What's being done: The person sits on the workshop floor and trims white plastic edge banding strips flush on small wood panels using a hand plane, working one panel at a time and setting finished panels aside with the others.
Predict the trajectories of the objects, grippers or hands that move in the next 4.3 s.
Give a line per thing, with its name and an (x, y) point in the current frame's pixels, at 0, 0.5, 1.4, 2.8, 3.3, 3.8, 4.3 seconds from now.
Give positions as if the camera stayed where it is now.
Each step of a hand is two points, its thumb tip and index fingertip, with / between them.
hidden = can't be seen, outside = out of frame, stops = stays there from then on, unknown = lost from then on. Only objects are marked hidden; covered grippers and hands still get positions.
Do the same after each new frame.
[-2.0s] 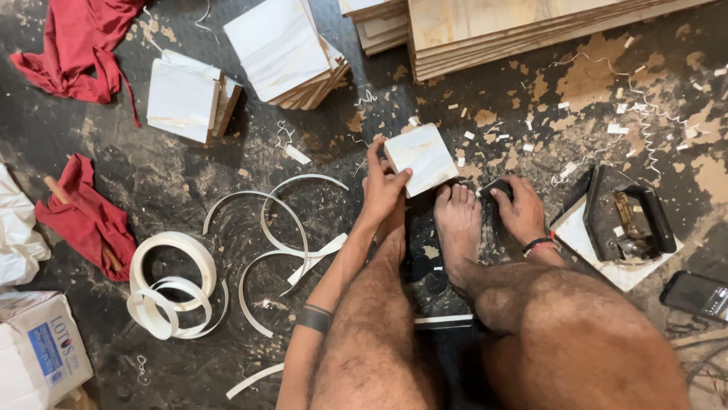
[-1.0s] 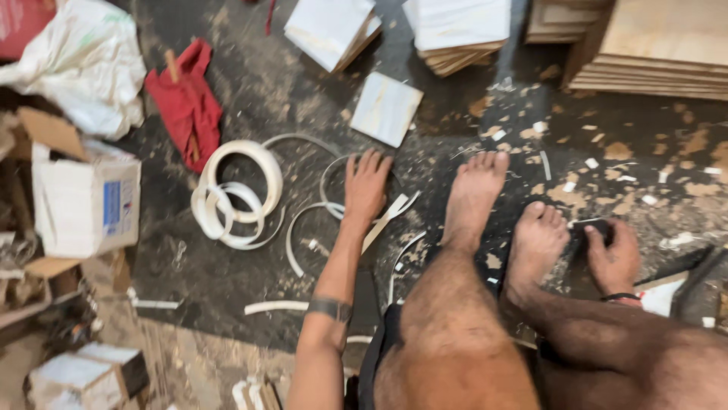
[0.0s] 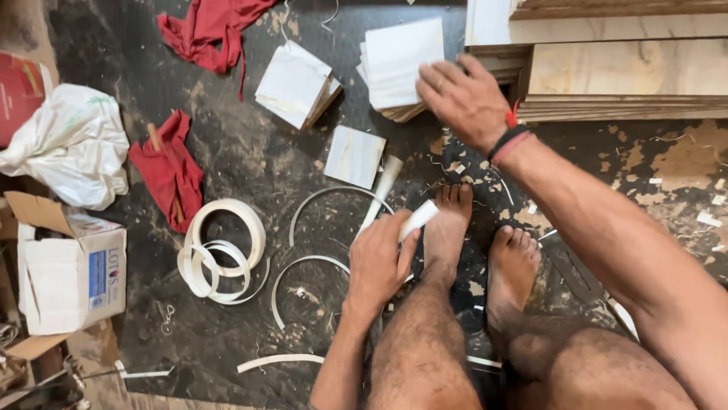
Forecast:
small square marble-look panel: (405, 63) (507, 194) (504, 192) (506, 190) (500, 190) (459, 187) (455, 189)
long white edge banding strip: (384, 188) (372, 223) (386, 177) (380, 177) (378, 176) (368, 180) (366, 180)
old black-handled clothes iron: (680, 296) (680, 296) (680, 296) (617, 240) (542, 190) (493, 185) (485, 187)
left hand: (414, 230)/(408, 213) (449, 223)/(450, 203) (485, 198)/(487, 177) (492, 193)/(488, 180) (494, 193)/(493, 182) (459, 191)/(461, 176) (451, 191)/(454, 177)
right hand: (435, 94)/(421, 75) (540, 203)/(538, 185) (529, 198)/(531, 183) (664, 222)/(657, 210) (561, 167)/(573, 165) (506, 160)/(521, 156) (493, 164)/(510, 159)

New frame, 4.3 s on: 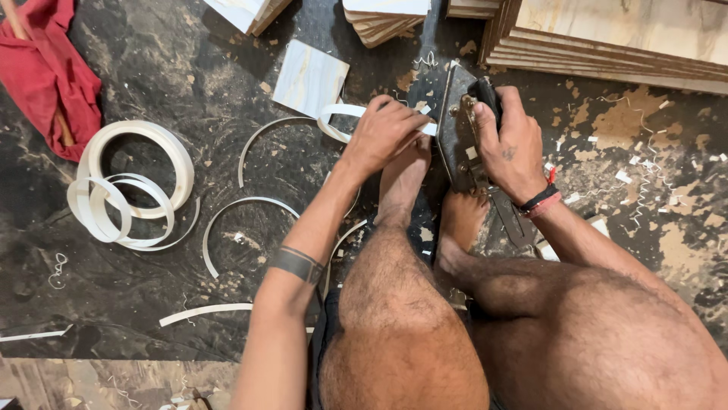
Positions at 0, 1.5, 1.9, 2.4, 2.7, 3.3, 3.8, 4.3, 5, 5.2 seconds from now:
small square marble-look panel: (428, 131) (420, 132) (422, 133) (424, 134) (426, 135) (440, 138) (473, 144) (475, 142) (460, 139) (456, 136)
long white edge banding strip: (333, 109) (338, 148) (335, 121) (335, 118) (334, 114) (338, 107) (348, 109) (354, 108) (343, 104) (343, 103)
old black-handled clothes iron: (466, 128) (460, 127) (456, 130) (461, 130) (467, 133) (490, 136) (565, 197) (600, 244) (617, 240) (617, 240)
left hand: (421, 134)/(426, 120) (426, 139)/(428, 123) (423, 139)/(426, 125) (422, 144)/(425, 128) (423, 143)/(427, 123) (442, 139)/(442, 127) (437, 147)/(445, 141) (432, 146)/(444, 138) (436, 133)/(445, 133) (437, 136)/(445, 133)
right hand: (478, 104)/(491, 102) (471, 106)/(482, 100) (467, 109)/(478, 101) (466, 111)/(481, 102) (474, 119)/(491, 106) (496, 125)/(516, 113) (579, 195)/(597, 187) (608, 226)/(634, 215) (466, 88)/(463, 97) (463, 96)/(481, 80)

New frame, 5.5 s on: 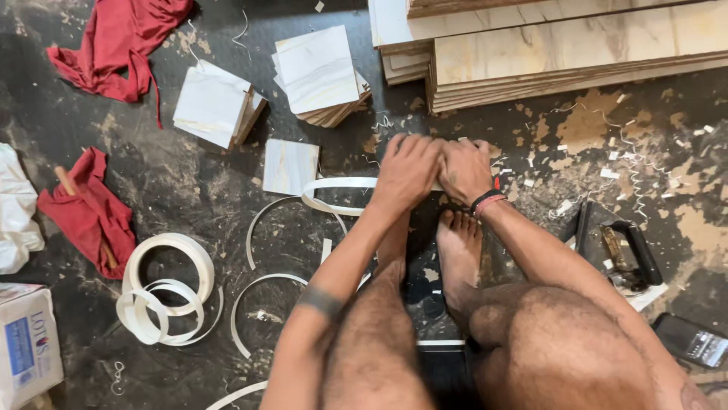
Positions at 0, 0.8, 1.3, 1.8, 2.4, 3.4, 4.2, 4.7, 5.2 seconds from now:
small square marble-look panel: (423, 186) (416, 187) (417, 190) (443, 181) (440, 182) (443, 183) (436, 184) (447, 190) (439, 192)
long white edge banding strip: (320, 183) (318, 184) (321, 188) (322, 186) (322, 186) (322, 183) (322, 186) (363, 197) (354, 198)
flat dark metal plane blade: hidden (417, 152) (425, 161) (487, 168) (485, 173) (511, 169) (468, 161) (480, 185) (493, 211)
left hand: (440, 164)/(438, 147) (414, 198)/(412, 178) (415, 198)/(414, 182) (417, 195)/(417, 180) (419, 192)/(417, 180) (419, 193)/(419, 179) (419, 194)/(419, 181) (455, 198)/(450, 181) (426, 198)/(427, 184)
right hand: (436, 154)/(440, 150) (404, 144)/(417, 144) (410, 161)/(428, 155) (507, 141)/(483, 156) (482, 183)/(478, 182) (500, 160)/(510, 174) (464, 160)/(474, 162) (466, 195)/(460, 178) (467, 200)/(463, 184)

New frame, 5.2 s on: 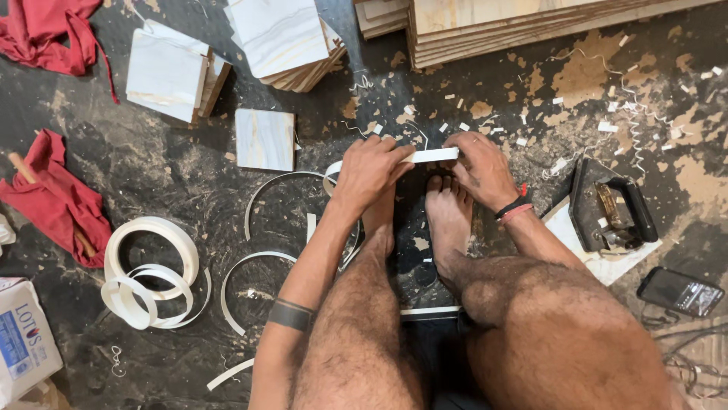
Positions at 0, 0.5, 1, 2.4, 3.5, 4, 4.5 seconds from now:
small square marble-look panel: (425, 157) (428, 151) (435, 149) (409, 158) (393, 160) (392, 159) (404, 156)
long white edge banding strip: (334, 169) (330, 185) (331, 187) (325, 192) (325, 196) hidden hidden
old black-handled clothes iron: (611, 208) (609, 208) (545, 173) (437, 158) (410, 161) (418, 164) (420, 168)
flat dark metal plane blade: (483, 173) (498, 203) stops
left hand: (411, 165)/(411, 149) (419, 162)/(414, 148) (424, 160)/(419, 149) (409, 166)/(405, 150) (399, 156)/(396, 156) (384, 164)/(383, 154) (343, 176)/(329, 151)
right hand: (456, 164)/(451, 148) (634, 188)/(648, 200) (581, 133)/(565, 144) (439, 123)/(457, 116) (412, 127)/(437, 122) (406, 130)/(430, 118) (404, 132)/(428, 119)

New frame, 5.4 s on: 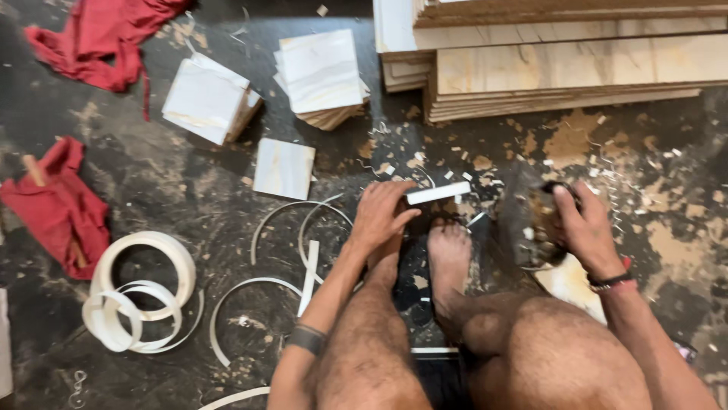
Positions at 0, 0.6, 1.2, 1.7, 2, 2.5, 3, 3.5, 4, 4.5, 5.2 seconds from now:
small square marble-look panel: (437, 194) (442, 202) (434, 200) (442, 202) (439, 201) (434, 201) (426, 197) (447, 207) (424, 211) (442, 214) (430, 234)
old black-handled clothes iron: (537, 219) (595, 272) stops
left hand: (417, 212)/(411, 184) (419, 209)/(418, 197) (422, 210)/(419, 198) (421, 211)/(419, 195) (448, 206)/(468, 177) (414, 209)/(416, 192) (419, 205)/(421, 198) (409, 209)/(406, 187) (420, 219)/(422, 209) (416, 227)/(423, 212) (404, 232)/(392, 203)
right hand: (558, 191)/(561, 202) (594, 233)/(612, 237) (440, 168)/(441, 166) (481, 157)/(469, 147) (465, 187)/(460, 172) (456, 183)/(451, 170) (436, 190)/(425, 160) (358, 189)/(365, 150) (416, 190)/(424, 162) (499, 169)/(488, 160) (449, 239)/(443, 200)

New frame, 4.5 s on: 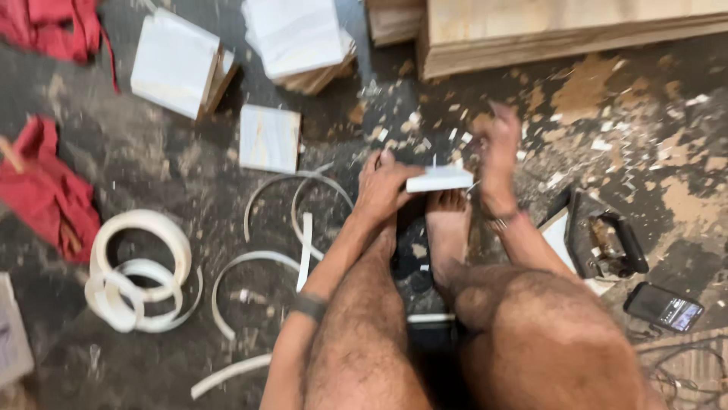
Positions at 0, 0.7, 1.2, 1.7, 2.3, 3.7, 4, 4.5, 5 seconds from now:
small square marble-look panel: (439, 179) (423, 202) (272, 154) (268, 139) stops
small square marble-look panel: (296, 34) (296, 34) (296, 34) (296, 34) (296, 34) (431, 147) (430, 149) (433, 147) (436, 147)
long white edge banding strip: (293, 208) (293, 208) (293, 208) (293, 208) (278, 173) (416, 152) (424, 154) (418, 152) (417, 155)
old black-handled clothes iron: (603, 237) (603, 237) (603, 237) (603, 237) (603, 237) (603, 237) (603, 237) (603, 237) (588, 233)
left hand: (413, 193)/(420, 176) (397, 201)/(384, 169) (272, 180)/(258, 177) (272, 169)/(274, 171) (292, 201)/(285, 196) (411, 165)/(418, 143) (410, 167)/(415, 146) (418, 165)/(419, 143) (417, 162)/(418, 150)
right hand: (501, 126)/(489, 117) (446, 205)/(439, 163) (437, 214)/(436, 218) (444, 206)/(443, 211) (363, 114)/(358, 77) (451, 158)/(454, 138) (450, 155)/(452, 137) (453, 151)/(454, 135) (582, 182)/(597, 170)

